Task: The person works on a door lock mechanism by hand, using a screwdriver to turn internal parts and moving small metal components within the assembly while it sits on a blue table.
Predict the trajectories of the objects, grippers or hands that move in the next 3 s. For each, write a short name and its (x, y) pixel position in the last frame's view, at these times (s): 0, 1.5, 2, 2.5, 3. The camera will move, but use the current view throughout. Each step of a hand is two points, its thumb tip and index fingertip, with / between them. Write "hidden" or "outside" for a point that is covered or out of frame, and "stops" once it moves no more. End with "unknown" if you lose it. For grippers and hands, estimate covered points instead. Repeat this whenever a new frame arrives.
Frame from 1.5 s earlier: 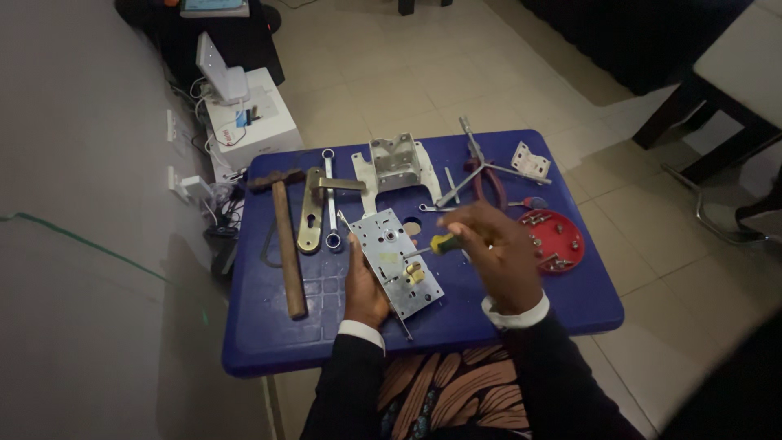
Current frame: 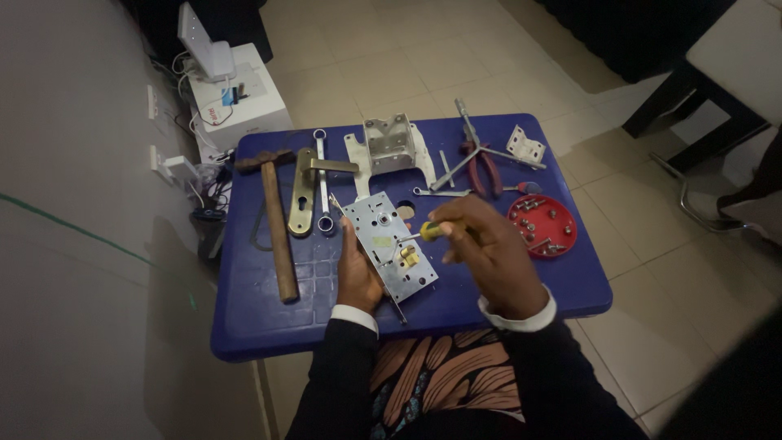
right hand: (442, 231)/(433, 219) (448, 224)/(442, 222) (452, 206)/(446, 203) (443, 225)/(448, 217) (444, 233)/(452, 215)

